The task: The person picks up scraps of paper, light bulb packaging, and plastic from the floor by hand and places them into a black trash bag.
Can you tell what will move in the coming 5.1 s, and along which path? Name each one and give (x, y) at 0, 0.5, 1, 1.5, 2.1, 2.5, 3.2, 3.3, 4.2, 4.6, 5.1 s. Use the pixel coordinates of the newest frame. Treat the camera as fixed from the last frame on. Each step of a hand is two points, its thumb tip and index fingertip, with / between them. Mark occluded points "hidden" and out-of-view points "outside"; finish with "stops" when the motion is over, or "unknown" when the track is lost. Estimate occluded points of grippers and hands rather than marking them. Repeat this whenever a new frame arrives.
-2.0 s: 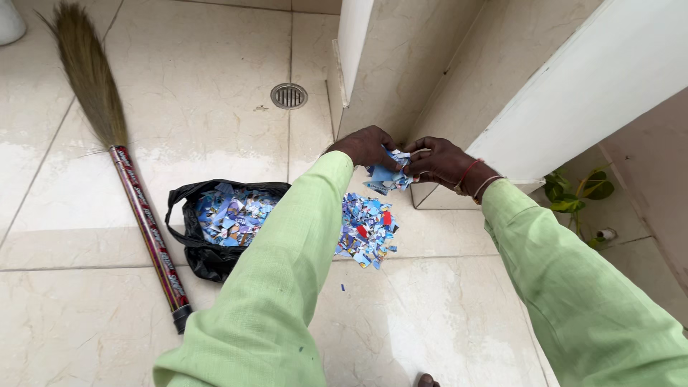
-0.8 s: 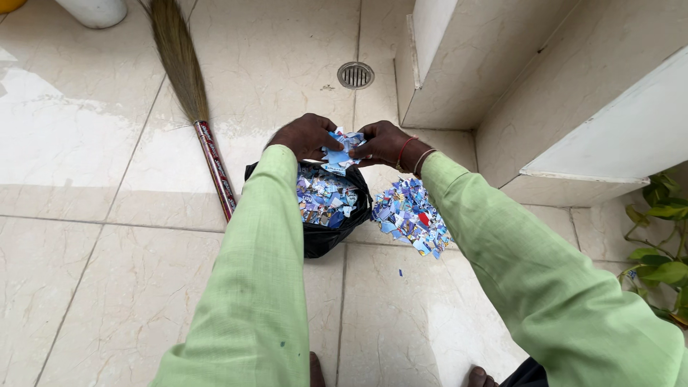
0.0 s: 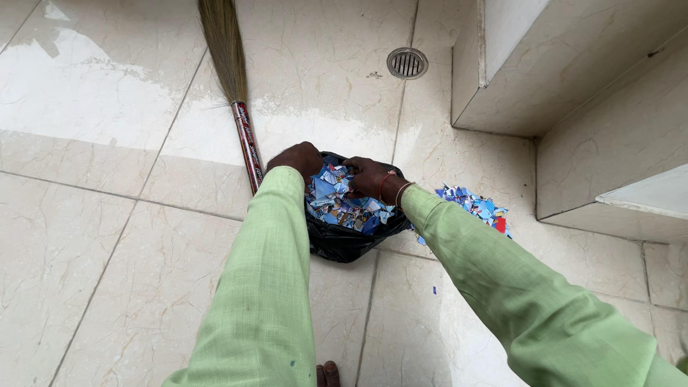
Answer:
bunch of blue paper scraps: hidden hidden hidden (460, 230) (491, 226) (484, 200) (374, 184) (373, 186) hidden hidden hidden
bunch of blue and red paper scraps: hidden hidden hidden hidden hidden hidden hidden hidden (530, 245) (530, 245) (561, 270)
left hand: (311, 161)/(312, 173) (389, 143)/(385, 147) (453, 223)/(452, 201) (441, 239)/(452, 216) (481, 227)/(488, 220) (474, 200)/(482, 194) (361, 192)/(366, 180) (357, 192)/(366, 183) (468, 182)/(464, 175) (530, 246)/(531, 229) (556, 275)/(565, 249)
right hand: (350, 187)/(343, 164) (430, 166)/(427, 156) (486, 246)/(486, 218) (461, 257)/(463, 224) (496, 236)/(497, 225) (489, 210)/(489, 202) (383, 195)/(382, 186) (382, 197)/(380, 187) (534, 221)/(530, 210) (569, 278)/(571, 253) (583, 288)/(585, 273)

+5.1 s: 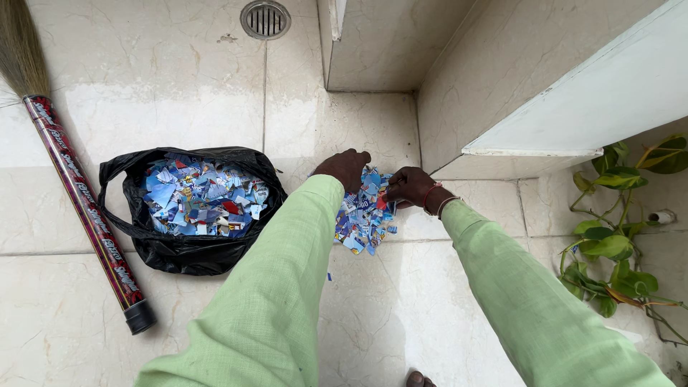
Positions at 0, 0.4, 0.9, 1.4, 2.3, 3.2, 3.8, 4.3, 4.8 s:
bunch of blue and red paper scraps: (375, 186) (373, 192) (370, 191) (375, 172) (324, 120) (172, 102) (155, 107) (159, 117) (158, 131)
left hand: (353, 192)/(363, 164) (357, 211)/(364, 179) (360, 203)/(356, 177) (363, 181)/(360, 163) (312, 131)/(311, 120) (148, 115)/(149, 107) (133, 118)/(141, 102) (141, 115)/(143, 100) (130, 124)/(143, 113)
right hand: (384, 198)/(391, 183) (375, 203)/(379, 182) (368, 204)/(368, 187) (377, 182)/(376, 169) (323, 128)/(320, 118) (165, 110)/(176, 101) (151, 101)/(160, 103) (163, 111)/(168, 116) (178, 132)/(181, 128)

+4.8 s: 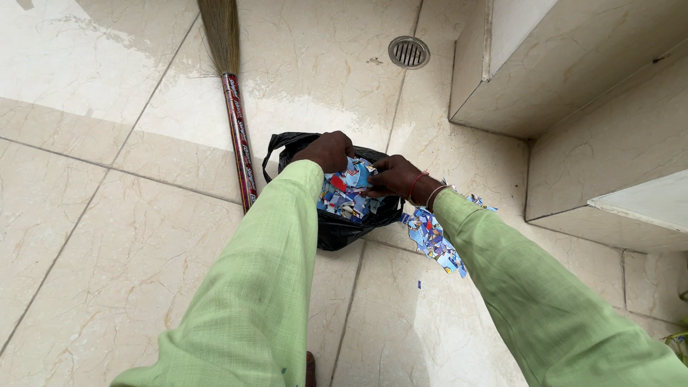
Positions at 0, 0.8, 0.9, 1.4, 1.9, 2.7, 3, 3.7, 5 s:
bunch of blue and red paper scraps: (354, 175) (337, 174) (335, 179) hidden hidden hidden hidden hidden hidden
bunch of blue paper scraps: hidden hidden hidden hidden hidden (494, 230) (488, 228) (474, 221) (410, 162)
left hand: (341, 167)/(350, 159) (328, 176)/(330, 175) (327, 183)/(328, 182) (325, 184)/(333, 180) (359, 159)/(357, 161) (472, 225)/(473, 208) (465, 242)/(475, 202) (461, 217)/(468, 209) (399, 169)/(404, 158)
right hand: (369, 180)/(365, 174) (341, 200)/(333, 186) (342, 211)/(330, 192) (358, 202)/(348, 178) (420, 183)/(414, 176) (500, 248)/(506, 221) (481, 249)/(498, 217) (468, 225)/(471, 213) (410, 171)/(412, 163)

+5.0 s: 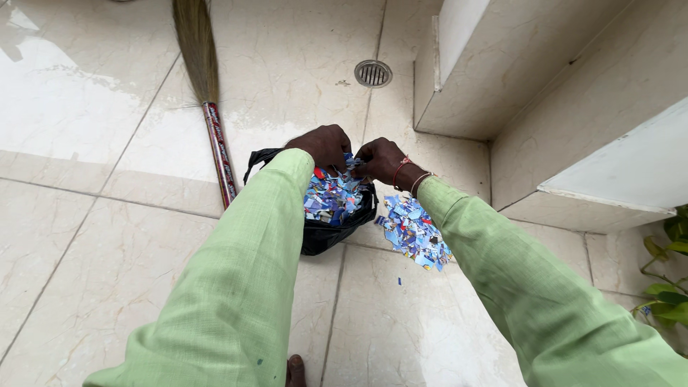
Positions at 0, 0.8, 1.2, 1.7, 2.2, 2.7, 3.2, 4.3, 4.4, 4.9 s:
bunch of blue paper scraps: (351, 166) (296, 173) (299, 181) hidden hidden hidden hidden hidden hidden hidden
bunch of blue paper scraps: hidden hidden hidden hidden hidden (452, 231) (473, 240) (487, 229) (487, 217) (437, 159)
left hand: (340, 173)/(346, 163) (277, 166)/(288, 160) (283, 167)/(291, 162) (287, 176)/(294, 172) (348, 156)/(349, 158) (431, 233)/(437, 222) (444, 269)/(453, 232) (479, 238)/(475, 227) (478, 226)/(475, 217) (428, 167)/(424, 157)
right hand: (354, 173)/(358, 167) (315, 170)/(305, 163) (318, 183)/(308, 173) (319, 189)/(309, 173) (411, 181)/(405, 169) (471, 255)/(464, 227) (480, 273)/(480, 231) (483, 228)/(483, 224) (483, 216)/(482, 213) (431, 158)/(431, 153)

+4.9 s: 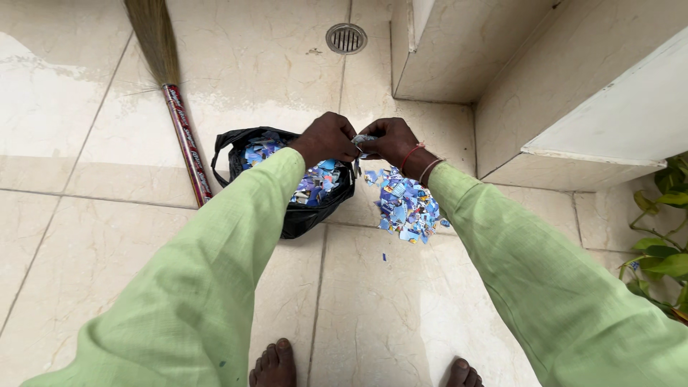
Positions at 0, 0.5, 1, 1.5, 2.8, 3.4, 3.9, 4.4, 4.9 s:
bunch of blue paper scraps: (362, 145) (303, 156) (331, 176) hidden hidden hidden hidden hidden hidden
bunch of blue paper scraps: hidden hidden (427, 202) (436, 214) (448, 199) (438, 166) (366, 134) (315, 166) hidden
left hand: (354, 154)/(351, 145) (294, 150)/(297, 141) (336, 144)/(339, 144) (410, 234)/(421, 200) (438, 200)/(441, 192) (429, 172)/(431, 164) (357, 145)/(359, 135) (294, 163)/(296, 144) (315, 206)/(317, 188)
right hand: (359, 145)/(361, 139) (313, 152)/(306, 140) (396, 166)/(393, 154) (448, 231)/(446, 198) (451, 205)/(451, 196) (440, 174)/(440, 166) (370, 144)/(369, 137) (340, 170)/(330, 155) (339, 206)/(330, 186)

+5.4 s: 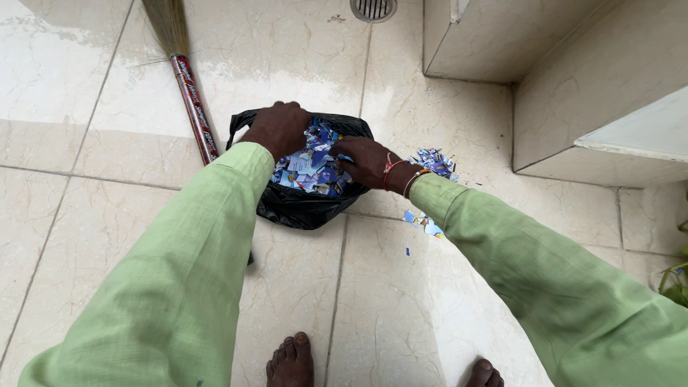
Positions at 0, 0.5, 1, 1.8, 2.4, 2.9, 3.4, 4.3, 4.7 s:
bunch of blue paper scraps: (433, 166) (433, 166) (433, 166) (433, 166) (433, 166) (432, 191) (429, 191) (454, 159) (421, 147)
left hand: (299, 137)/(301, 132) (423, 147)/(421, 141) (409, 150)/(406, 142) (387, 138)/(381, 135) (410, 174)/(411, 167) (415, 194)/(424, 175) (420, 195)/(421, 175) (446, 164)/(447, 157) (409, 154)/(409, 146)
right hand: (340, 165)/(332, 153) (465, 154)/(462, 148) (451, 161)/(448, 150) (404, 178)/(390, 166) (448, 175)/(438, 163) (440, 192)/(433, 176) (429, 201)/(428, 180) (459, 164)/(460, 155) (425, 153)/(424, 140)

